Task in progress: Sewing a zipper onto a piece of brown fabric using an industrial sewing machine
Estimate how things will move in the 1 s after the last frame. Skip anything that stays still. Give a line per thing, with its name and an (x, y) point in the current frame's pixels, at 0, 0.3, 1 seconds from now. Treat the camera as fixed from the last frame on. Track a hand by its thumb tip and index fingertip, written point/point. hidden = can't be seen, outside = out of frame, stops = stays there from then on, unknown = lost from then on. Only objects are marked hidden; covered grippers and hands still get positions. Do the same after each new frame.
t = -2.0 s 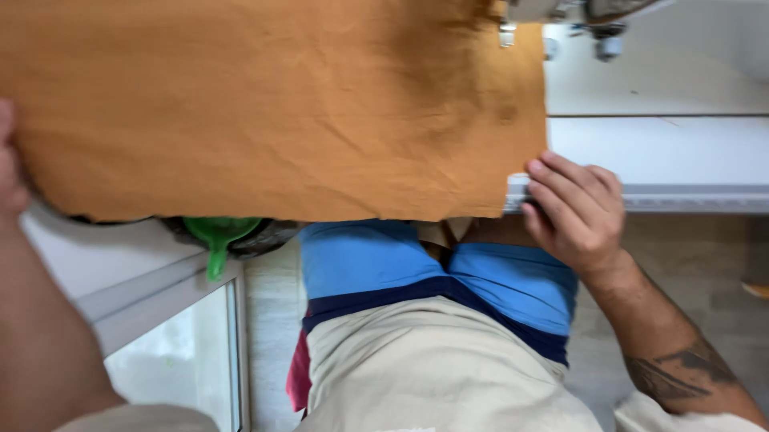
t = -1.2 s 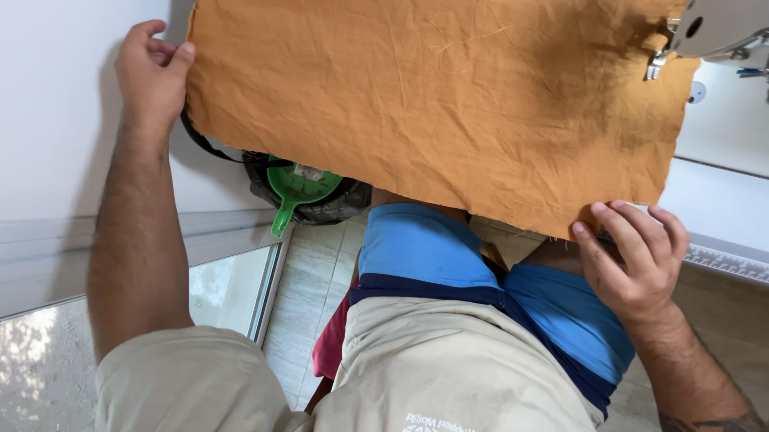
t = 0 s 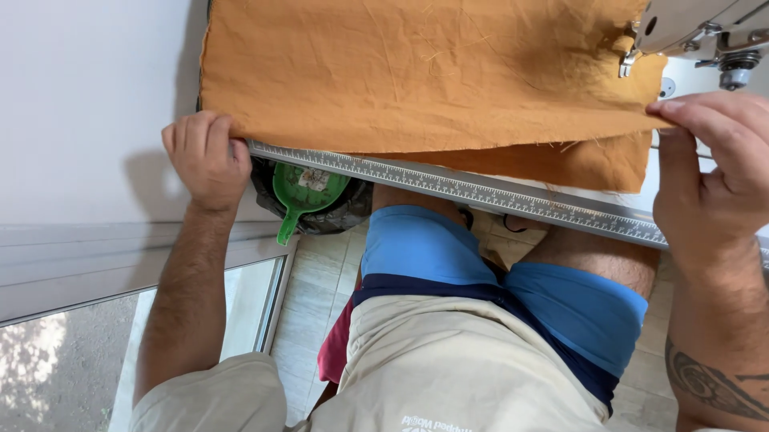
left hand: (220, 140)/(230, 123) (174, 112)/(179, 102) (162, 101)/(165, 110)
right hand: (674, 106)/(665, 115) (679, 113)/(671, 114) (694, 115)/(682, 109)

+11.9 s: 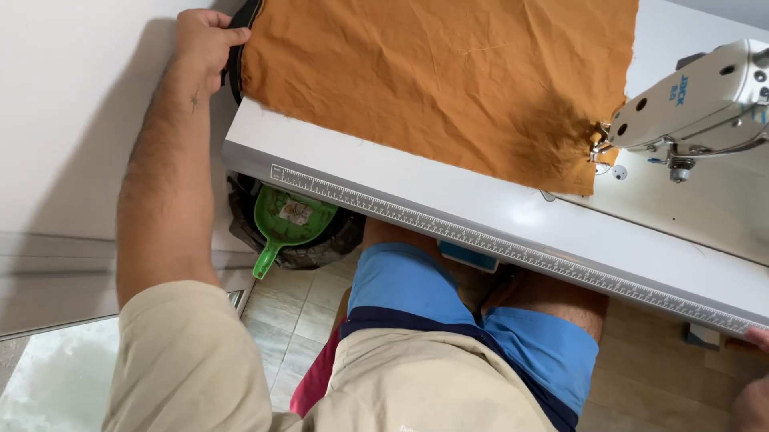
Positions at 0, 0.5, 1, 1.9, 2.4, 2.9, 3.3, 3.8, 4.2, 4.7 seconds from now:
brown fabric with black zipper: (439, 66) (428, 125) (423, 173) (415, 189) (441, 188) (491, 198) (454, 194) (431, 185) (432, 207) (444, 206)
left hand: (249, 33)/(236, 25) (237, 160)/(208, 151) (420, 368)/(425, 349) (433, 164)/(421, 109) (550, 297)/(560, 272) (573, 234)/(601, 197) (535, 198)/(523, 138) (520, 201)/(521, 141) (487, 205)/(470, 146) (501, 395)/(515, 352)
right hand: outside/(752, 334) (515, 306)/(506, 309) (484, 300)/(485, 298) (538, 348)/(565, 322) (546, 296)/(546, 295) (557, 294)/(555, 294) (575, 319)/(590, 307) (514, 313)/(510, 305) (518, 331)/(514, 324) (525, 330)/(527, 311)

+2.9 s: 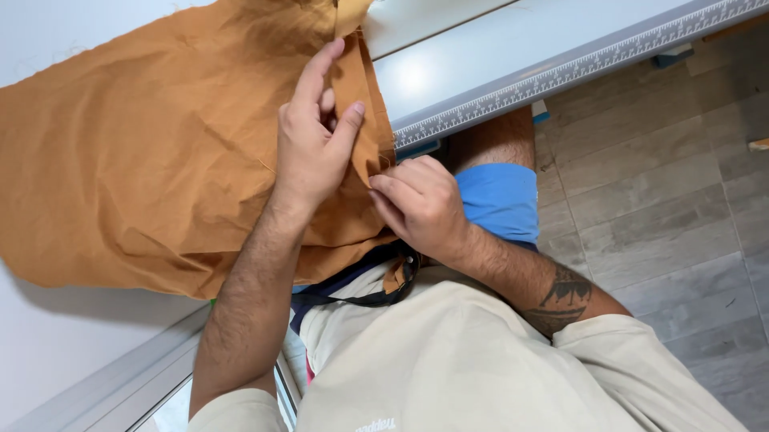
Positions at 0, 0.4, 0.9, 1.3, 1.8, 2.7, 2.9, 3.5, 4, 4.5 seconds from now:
brown fabric with black zipper: (210, 156) (233, 155) (216, 160) (248, 174) (251, 167) (220, 197) (204, 205) (184, 221) (176, 236) (178, 227)
left hand: (356, 104)/(340, 42) (308, 91)/(249, 33) (304, 103)/(253, 37) (276, 136)/(213, 88) (419, 295)/(415, 245) (337, 297)/(340, 265) (329, 299)/(339, 267) (350, 277)/(338, 274) (335, 307)/(342, 287) (335, 319)/(347, 296)
right hand: (371, 186)/(374, 186) (447, 172)/(454, 149) (406, 202)/(400, 197) (421, 216)/(419, 209) (424, 211)/(421, 188) (383, 306)/(381, 265) (380, 265)/(370, 255) (362, 261)/(370, 248) (377, 271)/(395, 255) (377, 301)/(382, 296)

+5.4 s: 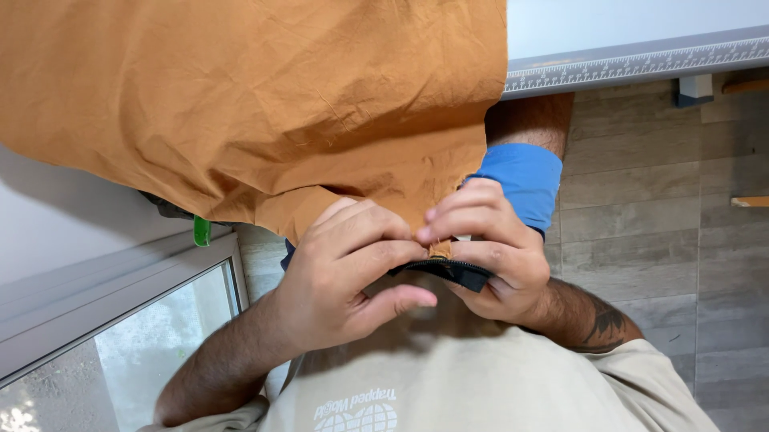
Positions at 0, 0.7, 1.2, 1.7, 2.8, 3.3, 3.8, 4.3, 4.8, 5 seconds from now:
brown fabric with black zipper: (258, 102) (293, 105) (297, 110) (294, 111) (263, 99) (292, 77) (275, 37) (231, 55) (215, 42) (245, 32)
left hand: (428, 285)/(420, 257) (191, 367)/(193, 324) unknown
right hand: (440, 271)/(444, 257) (485, 181)/(500, 157) (455, 178)/(469, 136) (466, 150)/(456, 141) (400, 147)/(400, 130) (491, 156)/(492, 165) (482, 69)/(489, 52) (431, 50)/(443, 8) outside outside

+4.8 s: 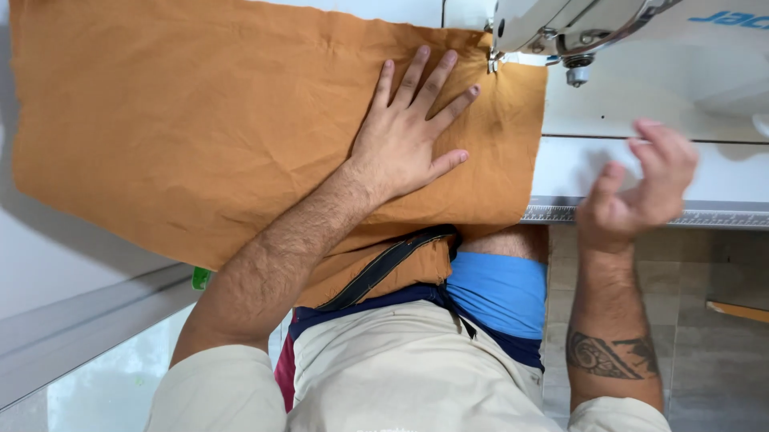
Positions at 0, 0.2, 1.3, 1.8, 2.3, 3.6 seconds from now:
brown fabric with black zipper: (270, 138) (301, 134) (334, 130) stops
small metal seam guide: hidden hidden hidden (619, 176) (552, 180) hidden
left hand: (469, 160)/(474, 89) (471, 171)/(482, 99) (473, 176)/(486, 105) (476, 166)/(483, 93) (512, 155)/(540, 135) (327, 132)/(309, 68)
right hand: (621, 165)/(629, 146) (734, 144)/(755, 123) (724, 137)/(734, 126) (610, 173)/(625, 161) (541, 173)/(546, 154) (472, 207)/(482, 167)

